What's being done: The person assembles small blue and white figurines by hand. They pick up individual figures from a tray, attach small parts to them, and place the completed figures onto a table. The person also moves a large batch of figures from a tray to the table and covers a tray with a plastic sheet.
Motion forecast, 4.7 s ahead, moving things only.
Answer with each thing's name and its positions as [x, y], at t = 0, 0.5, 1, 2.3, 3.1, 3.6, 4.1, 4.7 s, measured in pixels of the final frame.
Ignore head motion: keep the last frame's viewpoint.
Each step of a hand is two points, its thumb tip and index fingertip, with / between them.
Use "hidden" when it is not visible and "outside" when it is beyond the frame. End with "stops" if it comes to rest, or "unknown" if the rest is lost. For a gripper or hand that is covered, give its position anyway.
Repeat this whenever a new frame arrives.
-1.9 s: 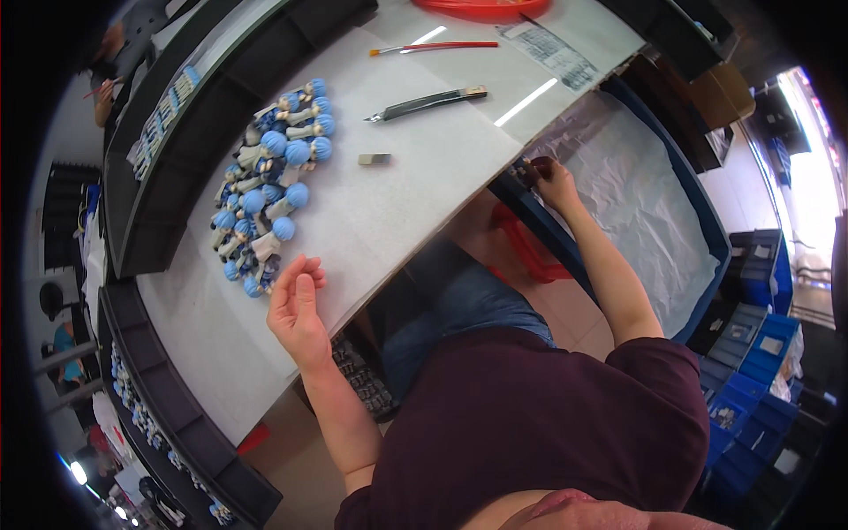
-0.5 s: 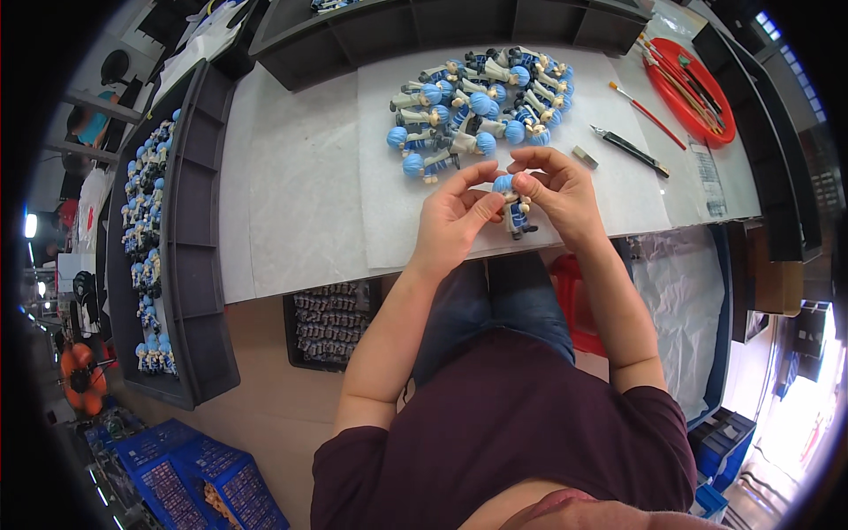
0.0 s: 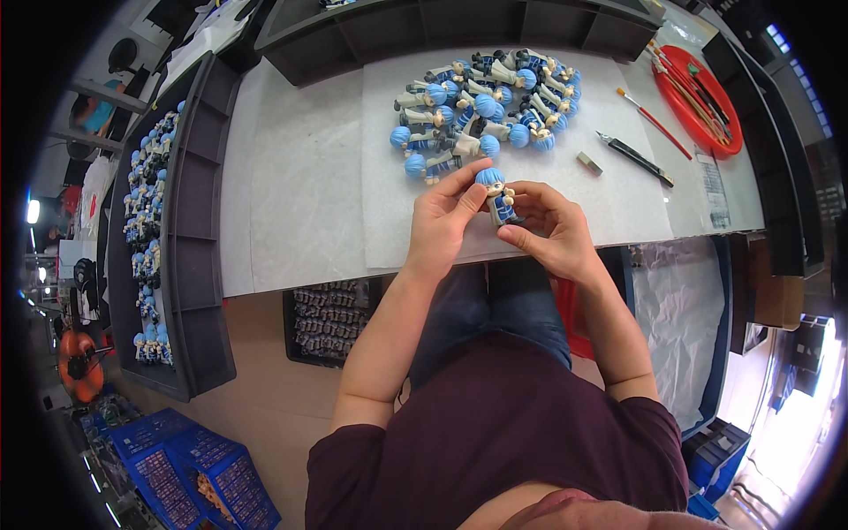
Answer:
blue-haired figurine: [498, 197] [502, 196] [505, 198] [509, 211] [522, 215] [526, 214] stops
small red and grey sanding pad: [588, 163] [588, 163] [588, 163] [588, 163] [576, 181] [549, 211] [570, 203] [545, 208]
left hand: [476, 183]/[487, 162] [473, 182]/[487, 162] [481, 191]/[482, 159] [495, 202]/[502, 180] [512, 226]/[515, 192] [526, 242]/[520, 211] [532, 249]/[525, 213] [532, 254]/[526, 217]
right hand: [501, 233]/[505, 187] [507, 229]/[516, 181] [524, 220]/[529, 172] [620, 149]/[621, 139] [587, 182]/[577, 170] [554, 219]/[553, 200] [584, 202]/[568, 187] [549, 213]/[555, 203]

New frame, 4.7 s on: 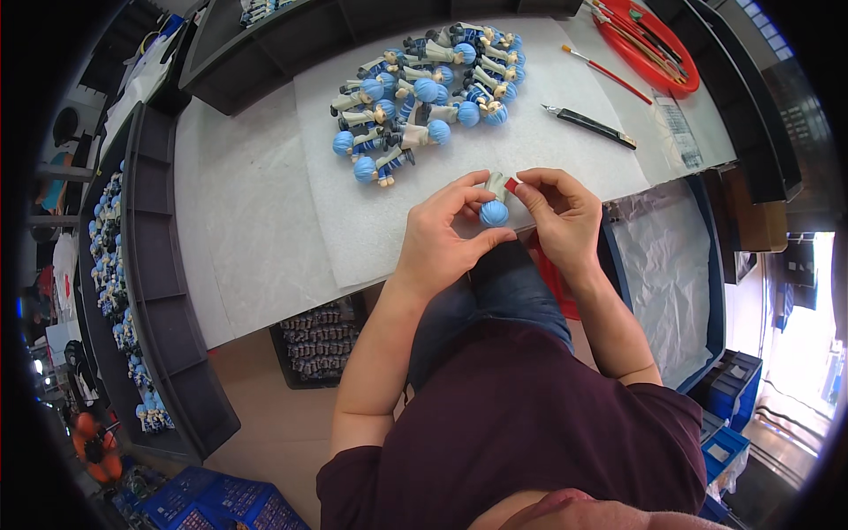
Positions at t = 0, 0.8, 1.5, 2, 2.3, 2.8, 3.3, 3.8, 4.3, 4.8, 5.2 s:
blue-haired figurine: [496, 199] [497, 204] [496, 202] [496, 203] [496, 204] [494, 204] [487, 188] stops
small red and grey sanding pad: [511, 184] [501, 190] [502, 183] [503, 182] [500, 190] [504, 189] [530, 150] [527, 157] stops
left hand: [507, 235]/[493, 198] [510, 236]/[497, 203] [510, 234]/[498, 203] [511, 234]/[498, 204] [509, 234]/[496, 205] [505, 235]/[496, 205] [491, 222]/[481, 184] [477, 212]/[472, 169] [461, 187]/[460, 155] [467, 179]/[470, 172] [466, 173]/[466, 169]
right hand: [517, 188]/[521, 176] [509, 189]/[539, 184] [510, 185]/[542, 179] [512, 182]/[545, 178] [511, 188]/[543, 184] [515, 187]/[545, 185] [538, 152]/[572, 152] [534, 160]/[568, 158] stops

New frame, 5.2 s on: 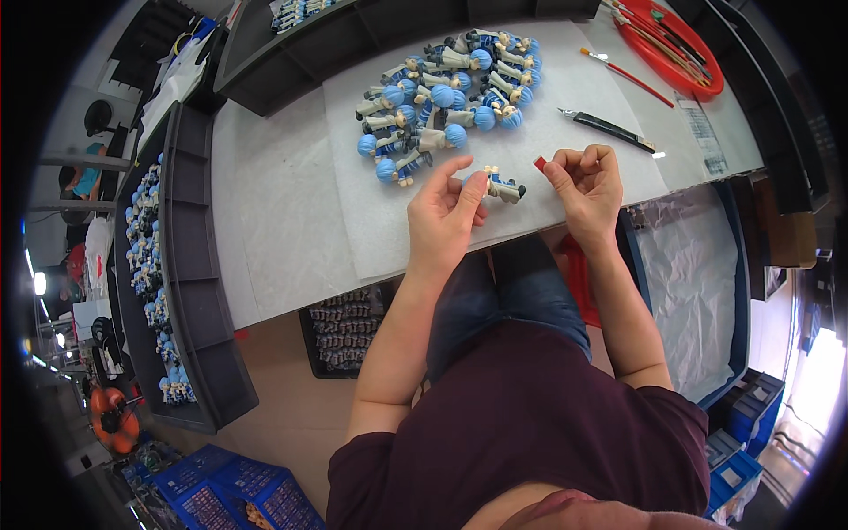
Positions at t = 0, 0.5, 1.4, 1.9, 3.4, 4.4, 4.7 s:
blue-haired figurine: [498, 187] [497, 189] [492, 195] [552, 187] hidden hidden hidden
blue-haired figurine: [403, 166] [403, 166] [403, 166] [403, 166] [403, 166] [452, 190] [453, 192]
small red and grey sanding pad: [541, 163] [542, 172] [560, 138] stops
left hand: [480, 175]/[482, 171] [479, 177]/[483, 176] [463, 183]/[474, 162] [464, 197]/[472, 185] [454, 195]/[453, 179] [425, 174]/[434, 158] [427, 176]/[435, 160]
right hand: [546, 167]/[577, 161] [544, 172]/[567, 165] [500, 225]/[517, 201] [578, 205]/[593, 190] [678, 204]/[685, 200] [469, 199]/[460, 176] [472, 200]/[463, 179]

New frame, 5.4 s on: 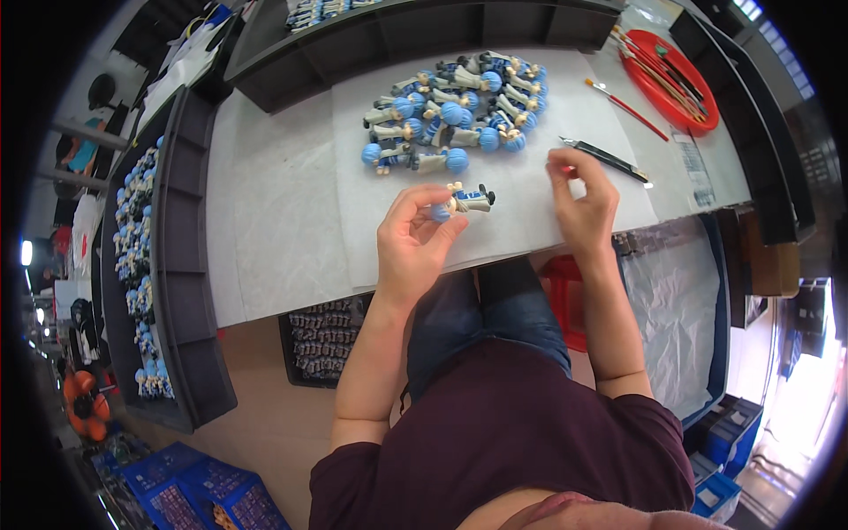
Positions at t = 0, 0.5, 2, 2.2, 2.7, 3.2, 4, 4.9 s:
blue-haired figurine: [461, 203] [488, 214] [494, 226] [493, 222] [494, 223] [494, 225] [493, 224] [486, 211]
small red and grey sanding pad: [567, 170] [557, 173] [511, 205] [511, 200] [512, 200] [515, 203] [532, 174] [521, 189]
left hand: [466, 220]/[455, 198] [492, 235]/[480, 201] [502, 252]/[486, 237] [503, 253]/[485, 238] [503, 253]/[485, 237] [502, 253]/[486, 239] [498, 249]/[483, 233] [488, 237]/[478, 211]
right hand: [546, 170]/[549, 156] [565, 163]/[555, 155] [514, 196]/[534, 191] [513, 198]/[533, 198] [519, 198]/[536, 198] [518, 200]/[532, 203] [536, 172]/[554, 162] [528, 195]/[527, 183]

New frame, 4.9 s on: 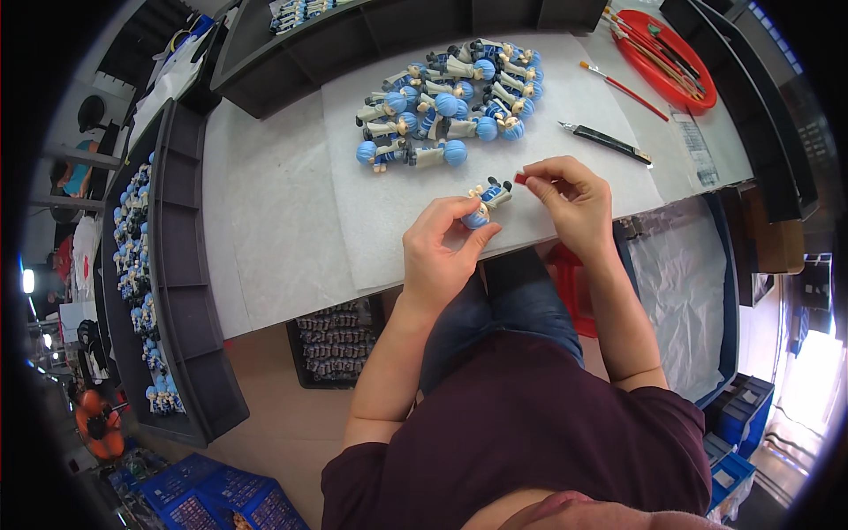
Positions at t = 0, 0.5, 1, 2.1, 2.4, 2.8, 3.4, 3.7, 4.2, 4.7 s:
blue-haired figurine: [486, 203] [490, 206] [479, 201] [457, 197] [460, 200] [454, 203] [459, 198] stops
small red and grey sanding pad: [521, 178] [499, 199] hidden [544, 158] stops
left hand: [490, 229]/[479, 204] [496, 232]/[485, 212] [471, 223]/[459, 186] [433, 201]/[429, 169] [427, 196]/[433, 171] [426, 191]/[435, 169] [433, 196]/[433, 168] [436, 198]/[437, 169] [433, 200]/[432, 166] [441, 204]/[436, 183]
right hand: [528, 183]/[527, 171] [517, 189]/[526, 185] [512, 176]/[513, 157] [482, 210]/[478, 172] [487, 191]/[468, 195] [480, 204]/[464, 204] [482, 210]/[475, 183] [680, 277]/[652, 206] [729, 468]/[766, 451] [720, 464]/[755, 437]

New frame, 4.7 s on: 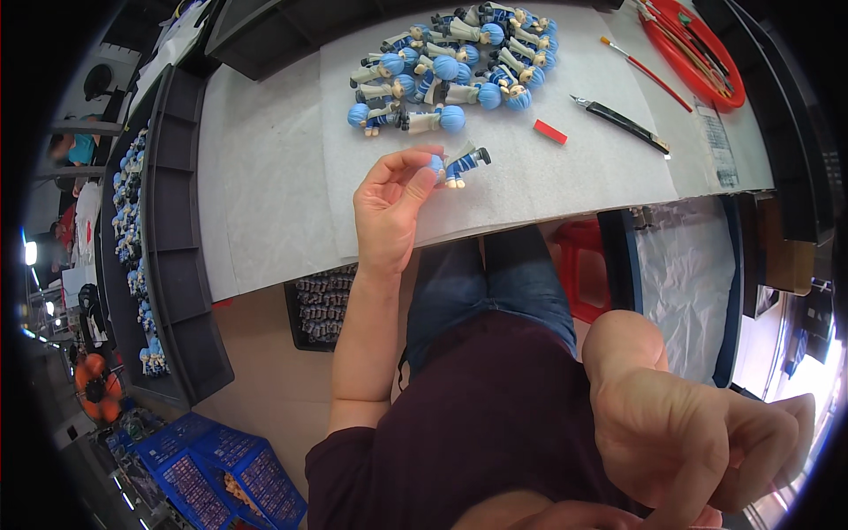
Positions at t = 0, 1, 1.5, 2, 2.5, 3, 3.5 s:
blue-haired figurine: [457, 166] [458, 173] [546, 191] [668, 215] [682, 212] hidden hidden
blue-haired figurine: [432, 121] [432, 121] [432, 121] [432, 121] [432, 121] [424, 116] [452, 152]
left hand: [431, 172]/[428, 150] [451, 206]/[438, 162] [419, 192]/[431, 185] [430, 184]/[438, 176] [455, 186]/[460, 181] [461, 184]/[469, 180] [410, 156]/[433, 134]
right hand: [691, 515]/[735, 491] [506, 227]/[512, 215] [564, 203]/[587, 178] [668, 217]/[670, 217] [680, 205]/[688, 204] [454, 131]/[430, 98] [449, 171]/[454, 134]

